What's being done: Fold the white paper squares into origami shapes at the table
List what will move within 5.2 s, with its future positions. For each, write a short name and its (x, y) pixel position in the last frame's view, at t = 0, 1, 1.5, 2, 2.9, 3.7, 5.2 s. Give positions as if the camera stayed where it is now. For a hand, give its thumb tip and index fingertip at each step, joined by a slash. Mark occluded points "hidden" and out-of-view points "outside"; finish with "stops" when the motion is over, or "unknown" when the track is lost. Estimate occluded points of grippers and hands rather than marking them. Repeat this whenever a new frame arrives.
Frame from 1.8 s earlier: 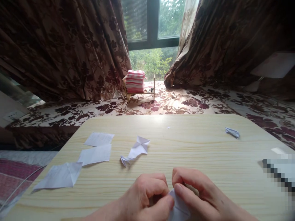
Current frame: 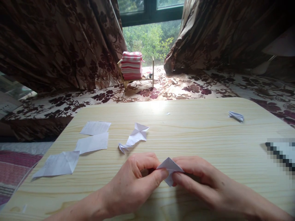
white origami paper square: (170, 169) (172, 184) (170, 202) (170, 183) (161, 160) (159, 160) (162, 167)
left hand: (169, 171)/(172, 187) (168, 175)/(154, 189) (171, 182)/(163, 192) (168, 181)/(154, 193) (158, 154)/(164, 173) (155, 147)/(162, 164) (166, 168)/(174, 169)
right hand: (172, 175)/(180, 193) (175, 174)/(193, 192) (170, 190)/(188, 208) (175, 178)/(194, 195) (174, 165)/(163, 155) (176, 172)/(168, 173) (174, 165)/(164, 156)

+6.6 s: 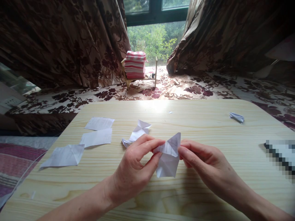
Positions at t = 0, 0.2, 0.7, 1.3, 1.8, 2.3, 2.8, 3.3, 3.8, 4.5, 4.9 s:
white origami paper square: (168, 156) (169, 156) (169, 158) (194, 194) outside (189, 218) outside (193, 213) (191, 206) (195, 204) (197, 208)
left hand: (160, 153)/(168, 144) (160, 151)/(166, 144) (156, 148)/(160, 148) (184, 185)/(184, 180) outside/(196, 201) (180, 202)/(185, 195) (184, 203)/(185, 204) (187, 187)/(185, 201) (181, 183)/(184, 185) (181, 178)/(183, 186) (196, 216)/(197, 199)
right hand: (177, 149)/(174, 161) (174, 157)/(173, 165) (172, 158)/(176, 171) (208, 195)/(197, 185) outside outside/(189, 207) outside/(187, 210) (215, 220)/(191, 206) outside/(191, 197) (204, 197)/(206, 200) (199, 192)/(202, 204)

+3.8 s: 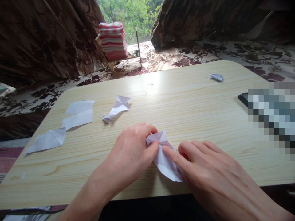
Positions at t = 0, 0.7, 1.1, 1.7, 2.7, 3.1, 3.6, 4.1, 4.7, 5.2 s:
left hand: (156, 141)/(159, 143) (156, 137)/(158, 144) (162, 159)/(164, 148) (170, 167)/(163, 148) (171, 166)/(161, 145) (169, 167)/(161, 145) (149, 142)/(153, 135) (157, 134)/(162, 141) (157, 139)/(164, 144) (157, 143)/(164, 148)
right hand: (188, 167)/(164, 151) (175, 147)/(177, 150) (170, 144)/(173, 153) (169, 142)/(163, 139) (170, 143)/(162, 143) (171, 145)/(163, 139) (173, 145)/(163, 141) (175, 145)/(168, 138) (174, 145)/(166, 143) (178, 151)/(168, 147)

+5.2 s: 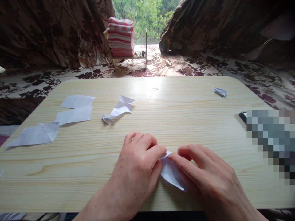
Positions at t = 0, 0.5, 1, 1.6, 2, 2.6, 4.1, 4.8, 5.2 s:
white origami paper square: (171, 171) (171, 172) (169, 166) (164, 171) (161, 171) (162, 163) stops
left hand: (159, 152)/(166, 158) (159, 153)/(165, 159) (159, 151)/(164, 155) (163, 188)/(161, 172) (158, 186)/(158, 173) (153, 154)/(154, 153) (152, 152)/(156, 155) (149, 154)/(158, 157) (153, 157)/(155, 160)
right hand: (180, 164)/(170, 158) (182, 167)/(169, 155) (174, 161)/(168, 156) (168, 153)/(170, 161) (166, 153)/(161, 151) (165, 154)/(160, 151) (167, 152)/(160, 152) (165, 152)/(164, 151) (165, 150)/(164, 152)

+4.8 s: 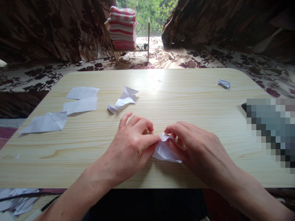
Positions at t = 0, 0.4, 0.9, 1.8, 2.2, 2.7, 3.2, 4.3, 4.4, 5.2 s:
white origami paper square: (165, 149) (166, 150) (170, 140) (164, 140) (164, 138) (167, 137) (166, 136) (170, 140) (171, 139) (168, 133)
left hand: (153, 140)/(161, 143) (157, 142)/(159, 145) (162, 132)/(159, 128) (159, 130)/(172, 133) (162, 120)/(159, 139) (164, 120)/(164, 138) (166, 123)/(172, 133) (167, 128)/(179, 126) (169, 129)/(179, 126) (161, 126)/(168, 124)
right hand: (168, 139)/(167, 138) (168, 137)/(167, 139) (172, 126)/(173, 131) (169, 129)/(165, 131) (172, 125)/(167, 120) (172, 121)/(168, 123) (171, 123)/(168, 123) (178, 124)/(169, 127) (178, 125)/(170, 129) (171, 128)/(170, 118)

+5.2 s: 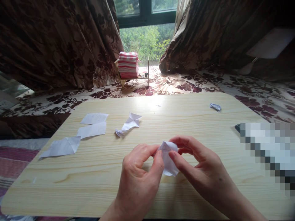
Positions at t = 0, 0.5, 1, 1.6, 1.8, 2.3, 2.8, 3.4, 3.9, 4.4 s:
white origami paper square: (169, 158) (167, 155) (168, 159) (168, 167) (169, 167) (168, 165) (180, 178) (174, 177) (179, 189) (177, 182)
left hand: (162, 151)/(168, 149) (165, 152)/(169, 144) (168, 150)/(170, 144) (168, 150)/(175, 147) (169, 153)/(176, 149) (168, 160)/(176, 155) (174, 170)/(185, 168) (171, 157)/(172, 170) (170, 162)/(166, 181) (169, 154)/(161, 168)
right hand: (171, 153)/(170, 145) (174, 153)/(170, 151) (173, 153)/(168, 158) (170, 151)/(170, 157) (171, 152)/(170, 159) (173, 152)/(170, 159) (176, 152)/(177, 164) (175, 155)/(173, 164) (173, 154)/(176, 171) (169, 159)/(177, 173)

